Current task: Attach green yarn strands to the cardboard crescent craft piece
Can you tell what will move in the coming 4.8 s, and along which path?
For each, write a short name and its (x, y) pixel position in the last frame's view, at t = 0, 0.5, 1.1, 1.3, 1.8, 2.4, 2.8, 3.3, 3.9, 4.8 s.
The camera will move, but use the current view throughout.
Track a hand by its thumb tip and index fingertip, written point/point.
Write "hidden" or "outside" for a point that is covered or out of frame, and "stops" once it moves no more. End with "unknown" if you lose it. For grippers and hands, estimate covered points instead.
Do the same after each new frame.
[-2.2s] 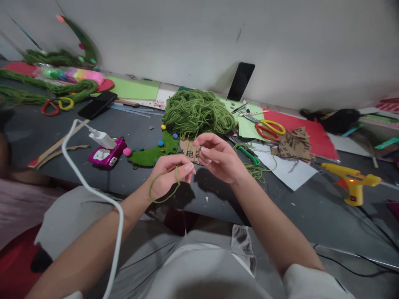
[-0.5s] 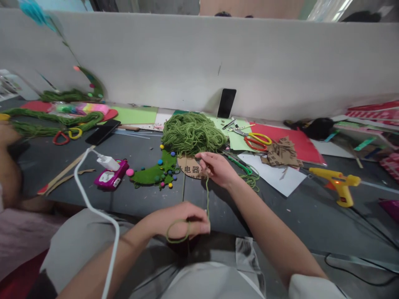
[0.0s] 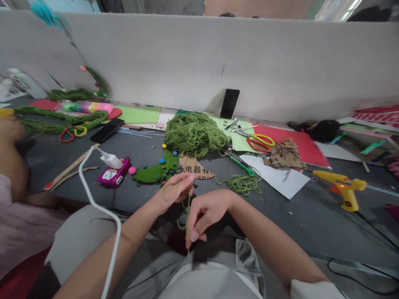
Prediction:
green yarn strand: (186, 213) (204, 209) (191, 210) (198, 212) (186, 198) (198, 203) (195, 201) (198, 205) (205, 199) (207, 198)
left hand: (197, 174)/(198, 180) (205, 222)/(195, 233) (198, 163)/(199, 170) (209, 192)/(203, 202) (190, 151)/(193, 161) (191, 156)/(199, 169) (193, 161)/(192, 169) (189, 158)/(196, 168) (206, 204)/(201, 214) (208, 202)/(207, 208)
right hand: (196, 250)/(189, 255) (204, 154)/(199, 159) (189, 190)/(187, 194) (203, 151)/(197, 157) (187, 202)/(189, 207) (188, 178)/(192, 189) (191, 180)/(191, 188) (194, 183)/(193, 192) (204, 152)/(201, 156) (205, 150)/(201, 154)

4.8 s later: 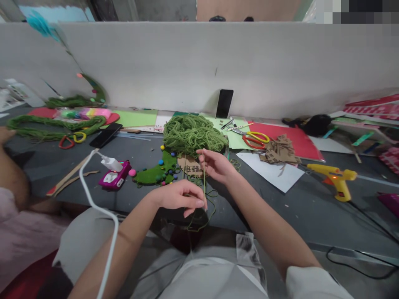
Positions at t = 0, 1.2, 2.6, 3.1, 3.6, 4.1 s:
green yarn strand: (204, 195) (197, 206) (203, 199) (195, 209) (198, 199) (197, 198)
left hand: (205, 198)/(205, 204) (187, 157)/(195, 165) (203, 206)/(199, 212) (188, 160)/(190, 164) (195, 176)/(195, 187) (189, 169)/(190, 173)
right hand: (201, 149)/(198, 153) (188, 187)/(186, 197) (200, 150)/(195, 157) (184, 202)/(183, 204) (193, 162)/(191, 172) (188, 177)/(187, 181)

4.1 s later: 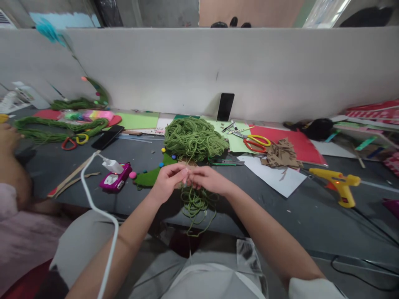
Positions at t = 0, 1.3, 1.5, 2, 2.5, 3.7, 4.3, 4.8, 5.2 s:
left hand: (190, 172)/(190, 176) (197, 177)/(192, 186) (199, 180)/(195, 189) (179, 171)/(181, 178) (192, 195)/(189, 202) (183, 158)/(181, 162) (161, 151)/(161, 152) (156, 149)/(156, 150) (175, 149)/(173, 141)
right hand: (188, 180)/(188, 184) (199, 247)/(195, 252) (203, 266)/(201, 270) (247, 151)/(246, 161) (199, 164)/(194, 161) (188, 145)/(185, 137) (199, 140)/(192, 135) (197, 140)/(195, 133) (194, 136)/(193, 128)

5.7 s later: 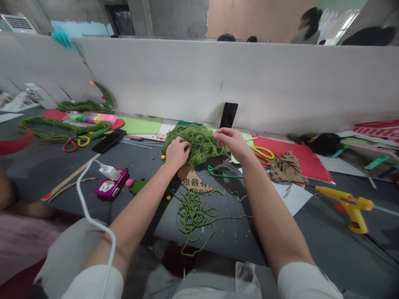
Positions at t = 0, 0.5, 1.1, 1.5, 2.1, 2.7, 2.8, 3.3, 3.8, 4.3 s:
green yarn strand: (194, 213) (194, 213) (194, 214) (193, 212) (196, 208) (195, 207) (194, 207) (195, 197) (192, 194) (193, 192)
left hand: (189, 147)/(190, 147) (186, 153)/(188, 153) (190, 158)/(191, 157) (193, 160)/(195, 159) (191, 159)/(193, 159) (190, 162)/(194, 160) stops
right hand: (211, 139)/(213, 141) (227, 169)/(235, 178) (220, 180)/(223, 183) (199, 174)/(198, 164) (220, 214)/(223, 219) (192, 165)/(195, 170) (193, 172)/(197, 176) (195, 165)/(200, 171) (201, 201)/(207, 201) (192, 177)/(196, 180)

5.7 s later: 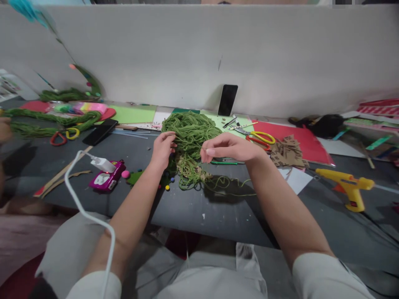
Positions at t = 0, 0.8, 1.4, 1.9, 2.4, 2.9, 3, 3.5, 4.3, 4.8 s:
green yarn strand: (191, 172) (197, 171) (215, 177) (203, 175) (214, 181) (216, 180) (215, 182) (215, 185) (214, 187) (215, 189)
left hand: (176, 139)/(176, 135) (191, 142)/(195, 143) (212, 167)/(220, 160) (191, 136)/(199, 151) (204, 154)/(200, 173) (218, 170)/(210, 181) (216, 167)/(212, 175) (200, 143)/(198, 155) (205, 148)/(201, 165) (226, 181)/(212, 189)
right hand: (207, 155)/(208, 165) (223, 157)/(232, 168) (204, 129)/(206, 141) (227, 200)/(233, 205) (199, 141)/(206, 161) (202, 143)/(205, 149) (213, 140)/(215, 148) (231, 183)/(229, 182) (209, 166)/(218, 171) (192, 146)/(195, 157)

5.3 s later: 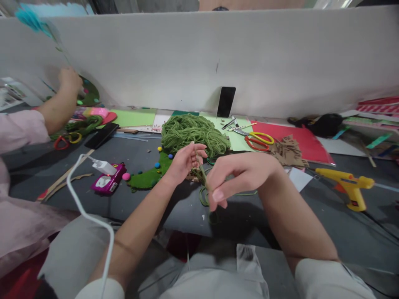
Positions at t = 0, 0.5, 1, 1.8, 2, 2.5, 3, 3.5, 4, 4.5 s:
green yarn strand: (204, 187) (214, 190) (210, 192) (213, 198) (209, 193) (211, 195) (210, 193) (208, 194) (208, 193) (211, 194)
left hand: (195, 144)/(206, 149) (214, 169)/(206, 180) (194, 148)/(210, 161) (223, 178)/(214, 187) (204, 157)/(216, 171) (206, 156)/(206, 173) (213, 168)/(206, 180) (210, 170)/(201, 180) (196, 158)/(206, 149) (210, 160)/(208, 175)
right hand: (215, 204)/(218, 215) (199, 145)/(197, 158) (214, 160)/(217, 166) (197, 150)/(196, 156) (220, 149)/(220, 156) (198, 150)/(201, 161) (215, 138)/(212, 145) (296, 106)/(270, 106) (209, 173)/(214, 178) (194, 148)/(195, 165)

